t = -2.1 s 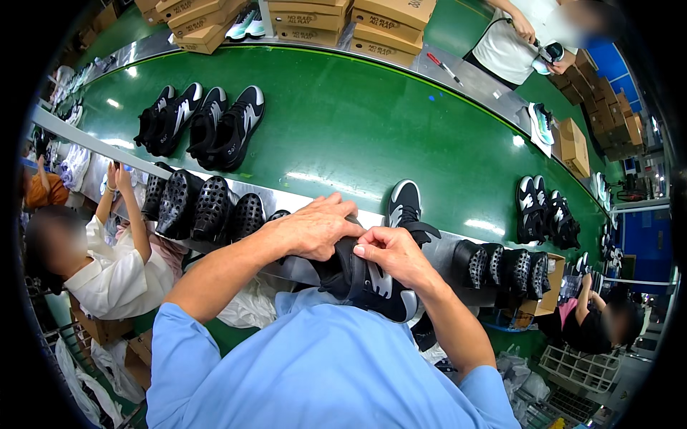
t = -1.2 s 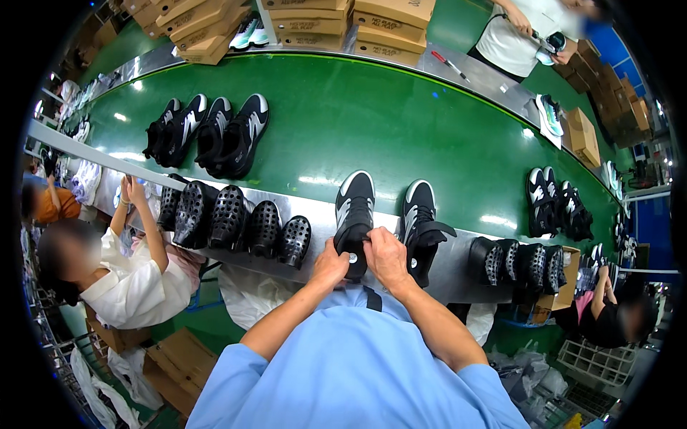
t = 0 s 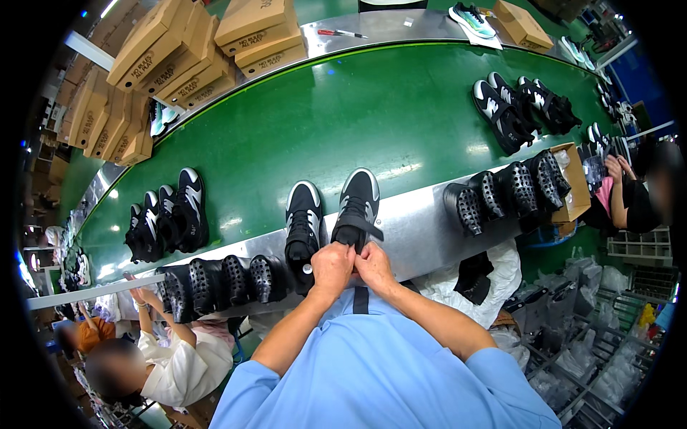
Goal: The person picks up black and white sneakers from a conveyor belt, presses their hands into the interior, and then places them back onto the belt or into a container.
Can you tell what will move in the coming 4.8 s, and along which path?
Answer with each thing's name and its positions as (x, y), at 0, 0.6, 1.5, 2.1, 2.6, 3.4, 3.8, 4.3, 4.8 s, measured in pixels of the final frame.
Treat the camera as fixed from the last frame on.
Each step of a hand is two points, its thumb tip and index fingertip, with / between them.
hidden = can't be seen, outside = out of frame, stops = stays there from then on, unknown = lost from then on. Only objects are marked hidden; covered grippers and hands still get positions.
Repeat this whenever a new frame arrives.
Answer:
black and white sneaker: (303, 232) (303, 232) (303, 232) (303, 232) (303, 232) (297, 233) (300, 231) (249, 182) (215, 202)
black and white sneaker: (355, 217) (355, 230) (348, 232) (348, 231) (345, 230) (333, 227) (335, 226) (281, 180) (245, 188)
black and white sneaker: (496, 116) (496, 116) (496, 116) (496, 116) (496, 116) (496, 116) (496, 116) (496, 116) (475, 116)
black and white sneaker: (512, 107) (512, 107) (512, 107) (512, 107) (512, 107) (512, 107) (512, 107) (512, 107) (494, 104)
left hand: (353, 247)/(345, 252) (347, 245)/(345, 253) (343, 250)/(341, 253) (341, 264)/(325, 260) (341, 259)/(329, 255) (323, 288)/(332, 273) (344, 283)/(341, 266) (277, 220)/(274, 207) (266, 241)/(260, 221)
right hand: (355, 255)/(363, 258) (378, 216)/(375, 228) (359, 246)/(360, 252) (363, 260)/(372, 252) (357, 254)/(360, 248) (354, 247)/(359, 242) (356, 246)/(363, 234) (409, 223)/(415, 209) (508, 137)/(513, 132)

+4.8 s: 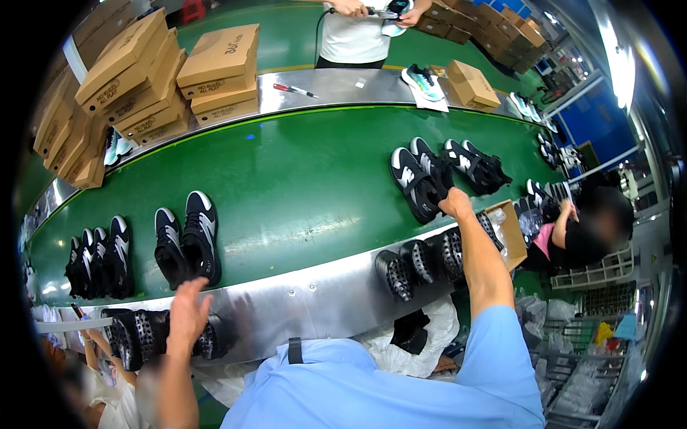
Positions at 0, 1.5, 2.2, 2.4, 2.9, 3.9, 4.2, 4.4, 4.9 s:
black and white sneaker: (412, 184) (255, 296) stops
black and white sneaker: (433, 172) (289, 284) (299, 292) (294, 285) (303, 292) (296, 287) (303, 283) (302, 285) (306, 280)
black perforated shoe insert: (482, 243) (482, 243) (482, 243) (482, 243) (487, 240) (326, 324) (321, 306) hidden hidden
left hand: (208, 301)/(203, 282) (298, 297)/(292, 292) (296, 300)/(290, 297) (295, 303)/(296, 297) (292, 306)/(295, 298) (294, 299)/(296, 291) (311, 303)/(316, 296) (311, 302)/(315, 295) (305, 302)/(289, 269)
right hand: (443, 203)/(449, 197) (310, 304)/(315, 285) (312, 302)/(318, 295) (314, 305)/(319, 296) (496, 250)/(512, 248) (339, 334)/(360, 338) (315, 313)/(328, 312) (314, 313)/(326, 309) (324, 300)/(334, 291)

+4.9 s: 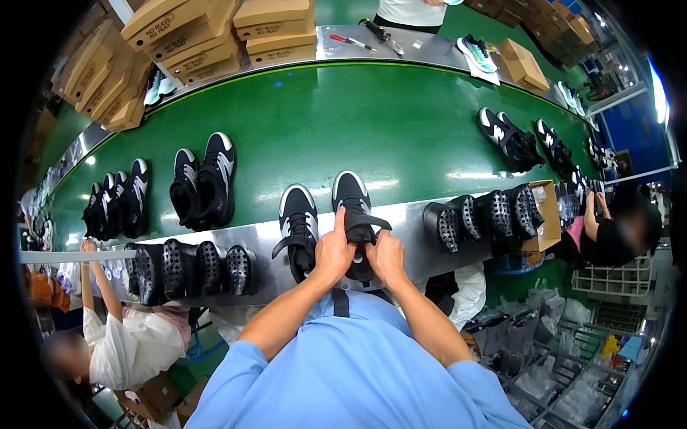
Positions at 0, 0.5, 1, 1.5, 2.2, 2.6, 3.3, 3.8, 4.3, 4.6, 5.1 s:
black and white sneaker: (299, 231) (299, 231) (314, 228) (316, 220) (316, 220) (316, 220) (316, 223) (306, 226) (314, 221) stops
black perforated shoe insert: (133, 269) (133, 269) (133, 269) (133, 269) (245, 256) (309, 277) (336, 279) hidden hidden hidden hidden
left hand: (349, 244)/(338, 208) (345, 244)/(345, 243) (316, 265)/(298, 242) (137, 298)/(129, 299) (235, 306)/(203, 294) (307, 249)/(302, 228) (317, 249)/(316, 239) (312, 241)/(312, 232) (308, 245)/(293, 231) (306, 247)/(296, 241) (302, 249)/(300, 243)
right hand: (368, 245)/(378, 237) (365, 244)/(371, 241) (362, 246)/(373, 239) (361, 255)/(375, 258) (264, 276)/(264, 260) (309, 289)/(315, 270) (351, 291)/(370, 282) (321, 255)/(328, 254) (323, 248)/(337, 239) (320, 252)/(334, 250) (320, 255)/(326, 269)

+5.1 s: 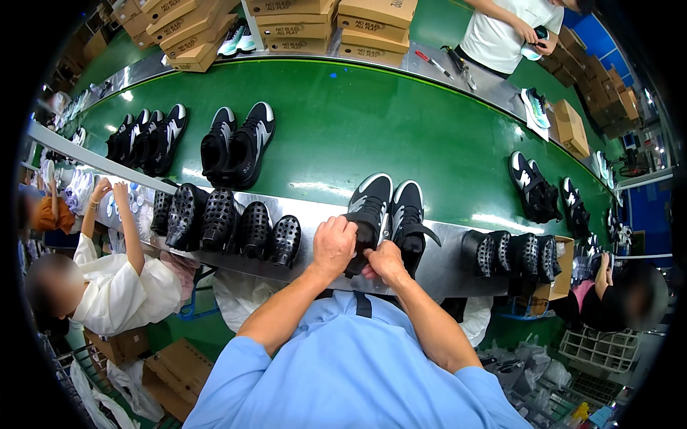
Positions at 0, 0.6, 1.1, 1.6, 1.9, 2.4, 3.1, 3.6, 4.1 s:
black and white sneaker: (367, 220) (387, 205) (391, 279) (390, 286) (387, 287) (369, 235) (349, 225) stops
left hand: (353, 238)/(354, 232) (350, 238)/(343, 207) (346, 258)/(382, 232) (346, 256)/(386, 238) (344, 256)/(382, 239) (337, 265)/(336, 234) (345, 265)/(336, 258) (398, 258)/(381, 256) (389, 249)/(383, 258)
right hand: (365, 249)/(367, 264) (372, 250)/(380, 254) (403, 254)/(403, 253) (391, 251)/(394, 257) (381, 251)/(385, 256) (382, 247)/(391, 236) (397, 269)/(407, 266) (376, 259)/(371, 259) (415, 239)/(412, 246)

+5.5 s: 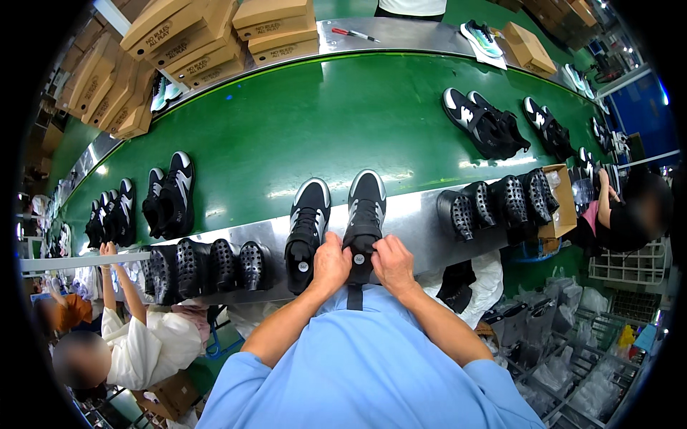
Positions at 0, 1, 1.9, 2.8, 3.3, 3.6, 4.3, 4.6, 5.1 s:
black and white sneaker: (307, 232) (305, 223) (223, 177) stops
black and white sneaker: (364, 222) (340, 222) (252, 167) stops
black and white sneaker: (472, 123) (472, 123) (459, 121) (423, 120) (314, 225) (310, 217) stops
black and white sneaker: (497, 121) (497, 121) (484, 115) (448, 127) (347, 209) (352, 215) (355, 226) (365, 229) (363, 227)
left hand: (349, 250)/(339, 241) (343, 284)/(348, 260) (278, 243)/(274, 228) (329, 257)/(327, 243) (316, 244)/(303, 213) (355, 239)/(352, 227) (353, 233)/(352, 220) (352, 231)/(352, 223) (345, 245)/(348, 235)
right hand: (376, 252)/(378, 246) (363, 247)/(367, 227) (495, 138)/(501, 140) (437, 128)/(447, 129) (350, 254)/(353, 246) (366, 239)/(378, 230) (371, 240)/(379, 232) (404, 240)/(413, 226) (543, 203)/(557, 207)

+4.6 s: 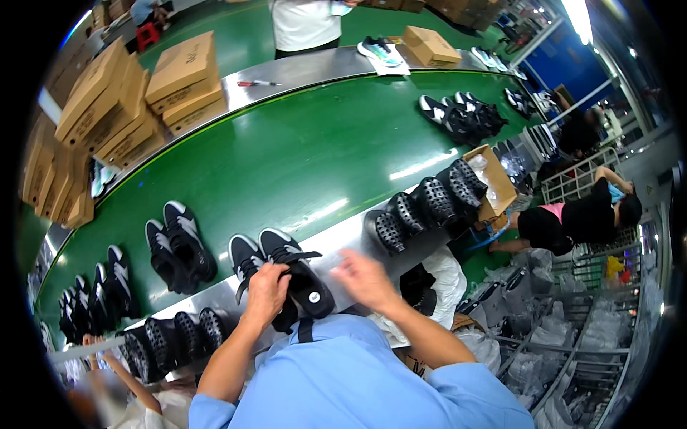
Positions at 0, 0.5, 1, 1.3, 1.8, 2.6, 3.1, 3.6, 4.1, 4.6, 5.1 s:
black and white sneaker: (251, 273) (251, 273) (251, 273) (251, 273) (251, 273) (272, 265) (265, 270) (265, 270) (265, 270) (269, 261) (253, 273)
black and white sneaker: (297, 271) (296, 271) (292, 271) (288, 265) (299, 263) (311, 256) (305, 256) stops
black perforated shoe insert: (467, 182) (463, 185) (399, 226) (328, 299) (319, 279) hidden hidden hidden hidden hidden hidden
black perforated shoe insert: (129, 358) (129, 358) (129, 358) (129, 358) (129, 358) (129, 358) (129, 358) (125, 377) (271, 318) (310, 313) hidden
left hand: (288, 276)/(286, 269) (287, 290)/(286, 281) (288, 287)/(287, 278) (298, 280)/(298, 274) (314, 288)/(303, 253) (286, 300)/(263, 279) (132, 377)/(129, 377) (152, 402)/(139, 407) (256, 297)/(249, 276) (282, 298)/(275, 280) (277, 281)/(273, 275)
right hand: (337, 271)/(342, 255) (471, 189)/(487, 187) (420, 239)/(437, 241) (342, 303)/(369, 302) (331, 284)/(337, 266) (320, 273)/(330, 262) (321, 284)/(331, 282) (283, 309)/(285, 298) (269, 325)/(266, 312) (325, 321)/(341, 308) (284, 291)/(289, 279)

